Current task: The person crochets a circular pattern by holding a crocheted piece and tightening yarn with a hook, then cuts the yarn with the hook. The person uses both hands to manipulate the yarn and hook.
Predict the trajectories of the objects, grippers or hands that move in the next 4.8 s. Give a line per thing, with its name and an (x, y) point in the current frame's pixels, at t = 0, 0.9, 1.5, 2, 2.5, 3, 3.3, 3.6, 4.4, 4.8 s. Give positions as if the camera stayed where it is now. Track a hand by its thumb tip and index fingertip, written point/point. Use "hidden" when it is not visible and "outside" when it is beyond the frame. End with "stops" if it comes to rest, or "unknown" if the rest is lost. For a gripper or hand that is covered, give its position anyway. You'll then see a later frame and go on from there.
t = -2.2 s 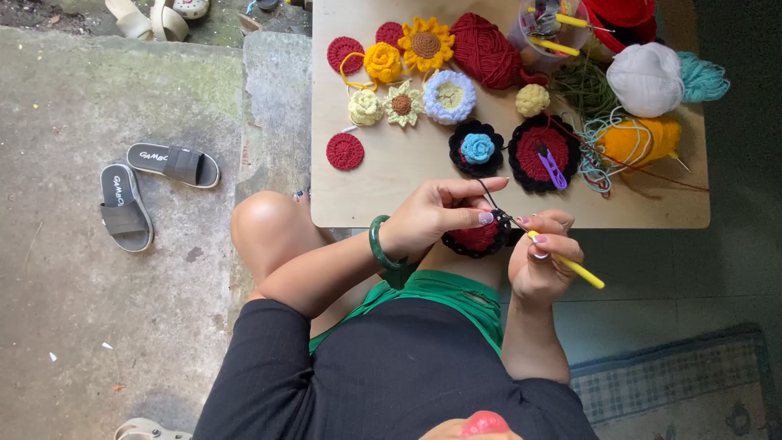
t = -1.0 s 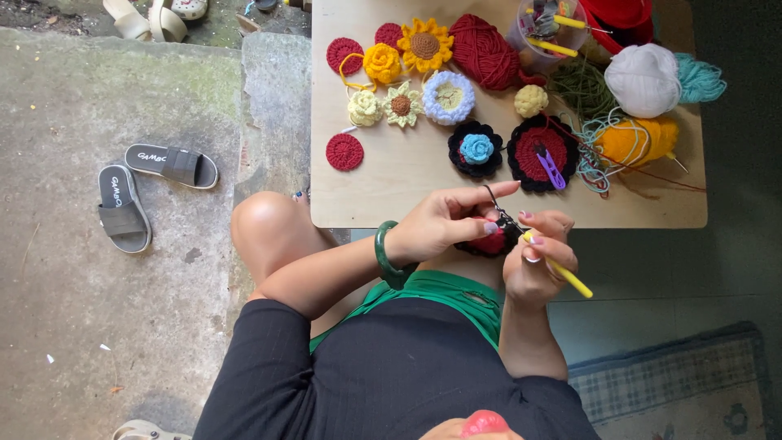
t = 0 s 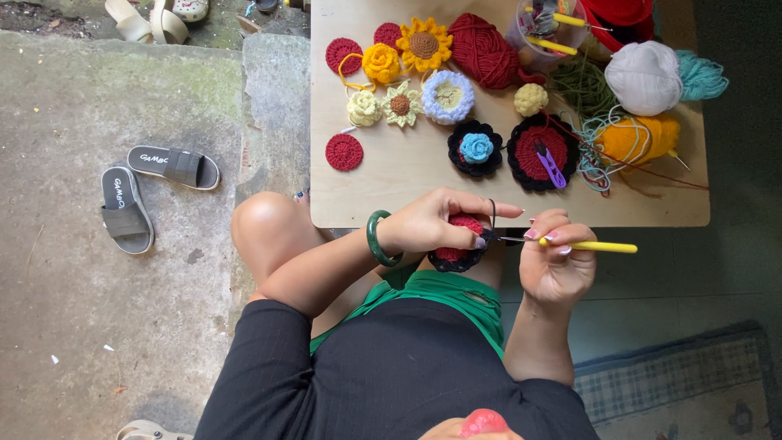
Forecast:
yellow-handled crochet hook: (577, 246) (567, 256) (550, 266) (547, 265) (564, 262) (532, 265) (559, 262) (576, 239) (542, 262) (569, 259)
red crocheted circle with black edging: (459, 242) (456, 237) (464, 249) (467, 241) (450, 243) (474, 233) (491, 246) (486, 236) (482, 226) (477, 227)
left hand: (480, 246)/(512, 211) (472, 234)/(506, 194) (482, 245)/(514, 191) (481, 235)/(509, 188) (464, 241)/(513, 203) (484, 235)/(514, 185) (504, 239)/(514, 221) (492, 227)/(509, 203) (494, 224)/(502, 198) (483, 224)/(507, 182)
right hand: (563, 245)/(550, 243) (542, 254)/(541, 249) (529, 252)/(525, 257) (529, 255)/(518, 252) (539, 251)/(538, 256) (506, 244)/(499, 245) (538, 238)/(535, 245) (562, 235)/(554, 230) (508, 231)/(505, 230) (536, 242)/(528, 240)

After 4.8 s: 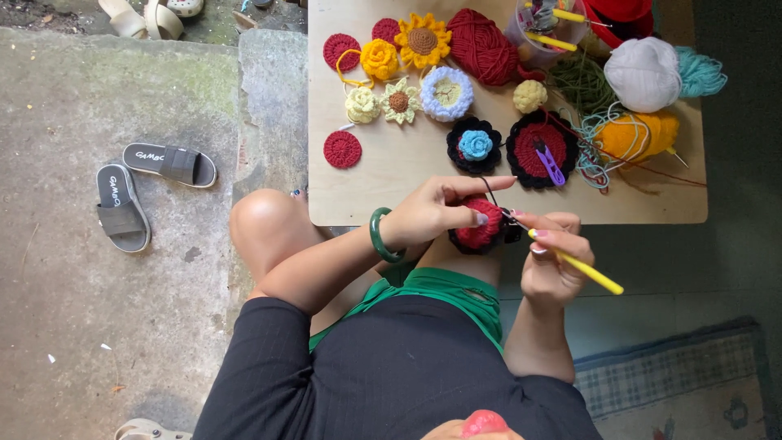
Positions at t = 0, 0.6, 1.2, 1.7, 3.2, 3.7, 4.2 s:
yellow-handled crochet hook: (568, 258) (559, 253) (534, 261) (558, 261) (536, 274) (552, 240) (571, 226)
red crocheted circle with black edging: (477, 226) (476, 228) (479, 225) (472, 231) (474, 242) (469, 239) (468, 236)
left hand: (482, 223)/(506, 181) (490, 237)/(506, 192) (497, 221)/(504, 184) (492, 232)/(507, 183) (502, 244)/(515, 203) (487, 234)/(509, 200) (481, 229)/(510, 203)
right hand: (535, 241)/(527, 240) (530, 242)/(526, 240) (509, 237)/(505, 235) (532, 248)/(531, 248) (513, 259)/(512, 255) (533, 243)/(536, 247) (559, 232)/(544, 230)

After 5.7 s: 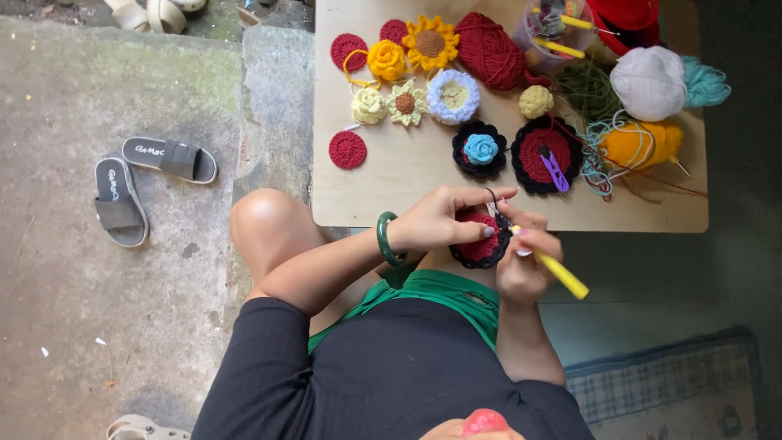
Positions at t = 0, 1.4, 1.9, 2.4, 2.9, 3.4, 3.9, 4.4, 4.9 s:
yellow-handled crochet hook: (545, 258) (560, 255) (557, 256) (541, 268) (565, 250) (544, 252) (550, 247) (559, 233) (563, 237)
red crocheted circle with black edging: (479, 237) (463, 227) (470, 235) (477, 244) (453, 236) (465, 230) (489, 240) (483, 231) (480, 234)
left hand: (487, 235)/(509, 194) (484, 232)/(498, 182) (491, 241)/(506, 194) (494, 237)/(508, 193) (475, 235)/(503, 200) (484, 227)/(492, 213) (495, 234)/(509, 178) (489, 228)/(503, 183) (489, 231)/(502, 188)
right hand: (521, 245)/(517, 241) (537, 251)/(537, 250) (535, 250)/(533, 248) (516, 254)/(517, 249) (548, 247)/(542, 243) (523, 239)/(517, 232) (539, 241)/(537, 241) (553, 233)/(548, 229) (554, 234)/(544, 231)

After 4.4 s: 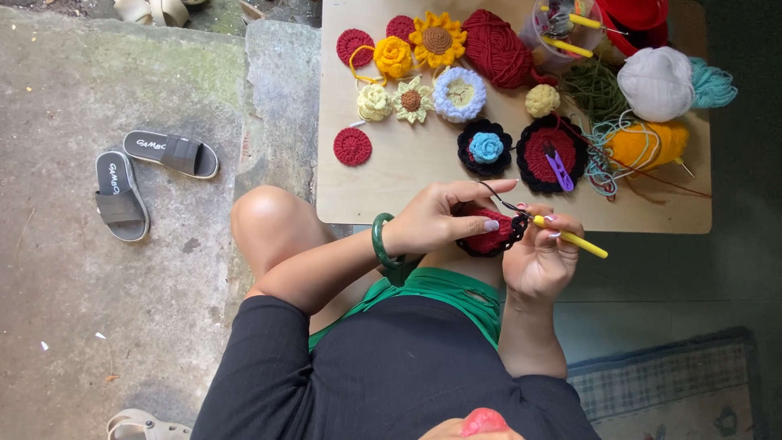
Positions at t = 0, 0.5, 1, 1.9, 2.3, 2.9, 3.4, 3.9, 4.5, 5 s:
yellow-handled crochet hook: (563, 233) (568, 238) (564, 260) (539, 276) (577, 251) (574, 245) (519, 262) (555, 260) (573, 248) (525, 264)
red crocheted circle with black edging: (489, 230) (485, 233) (480, 224) (489, 249) (479, 231) (501, 247) (485, 230) (476, 229) (468, 227) (486, 235)
left hand: (495, 227)/(510, 183) (495, 231)/(509, 187) (486, 218)/(502, 185) (496, 238)/(512, 187) (488, 227)/(509, 195) (488, 236)/(510, 192) (503, 224)/(512, 207) (494, 225)/(509, 185) (481, 222)/(508, 190) (503, 228)/(511, 216)
right hand: (557, 233)/(552, 229) (559, 234)/(549, 231) (535, 244)/(523, 244) (518, 253)/(513, 252) (564, 248)/(545, 240) (565, 247)/(555, 244) (503, 236)/(494, 236) (533, 254)/(533, 248) (559, 243)/(551, 242) (510, 241)/(499, 243)

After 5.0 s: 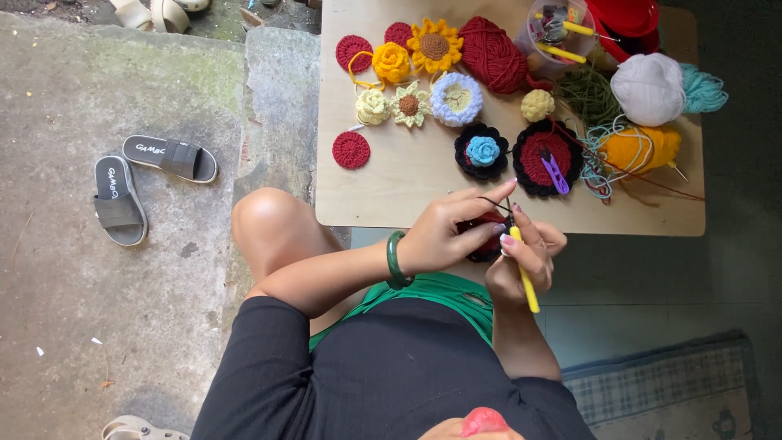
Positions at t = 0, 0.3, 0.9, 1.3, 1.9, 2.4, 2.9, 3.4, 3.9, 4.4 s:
yellow-handled crochet hook: (523, 263) (560, 249) (576, 225) (527, 273) (578, 242) (578, 264) (557, 254) (559, 248) (563, 249) (570, 250)
red crocheted circle with black edging: (484, 235) (491, 239) (480, 243) (490, 242) (493, 230) (501, 242) (481, 229) (474, 229) stops
left hand: (501, 227)/(509, 215) (502, 226)/(516, 194) (491, 231)/(514, 206) (498, 234)/(512, 192) (498, 230)/(516, 205) (494, 253)/(503, 244) (495, 233)/(507, 158) (488, 218)/(493, 148) stops
right hand: (508, 240)/(497, 242) (550, 248)/(543, 244) (570, 228)/(558, 223) (500, 250)/(503, 253) (567, 246)/(559, 238) (556, 265)/(551, 252) (535, 245)/(528, 235) (544, 246)/(541, 241) (546, 243)/(545, 240) (553, 243)/(545, 240)

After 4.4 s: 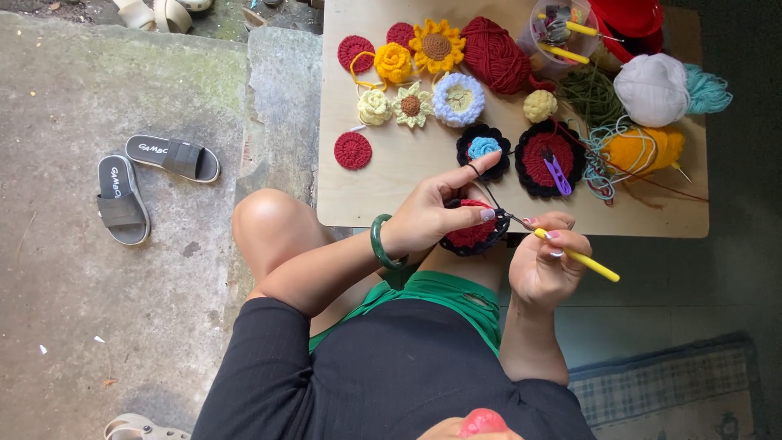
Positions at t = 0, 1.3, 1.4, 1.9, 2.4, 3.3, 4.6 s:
yellow-handled crochet hook: (571, 252) (558, 272) (565, 265) (565, 249) (553, 253) (555, 253) (558, 262)
red crocheted circle with black edging: (473, 227) (471, 226) (472, 227) (482, 240) (485, 247) (488, 242) (469, 234)
left hand: (488, 218)/(493, 153) (486, 218)/(494, 153) (487, 220)/(497, 155) (490, 227)/(501, 161) (493, 232)/(506, 167) (498, 232)/(511, 165) (483, 215)/(507, 164)
right hand: (553, 244)/(545, 241) (535, 255)/(527, 258) (541, 255)/(536, 251) (555, 244)/(554, 243) (534, 246)/(536, 242) (533, 246)/(537, 248) (536, 248)/(535, 248)

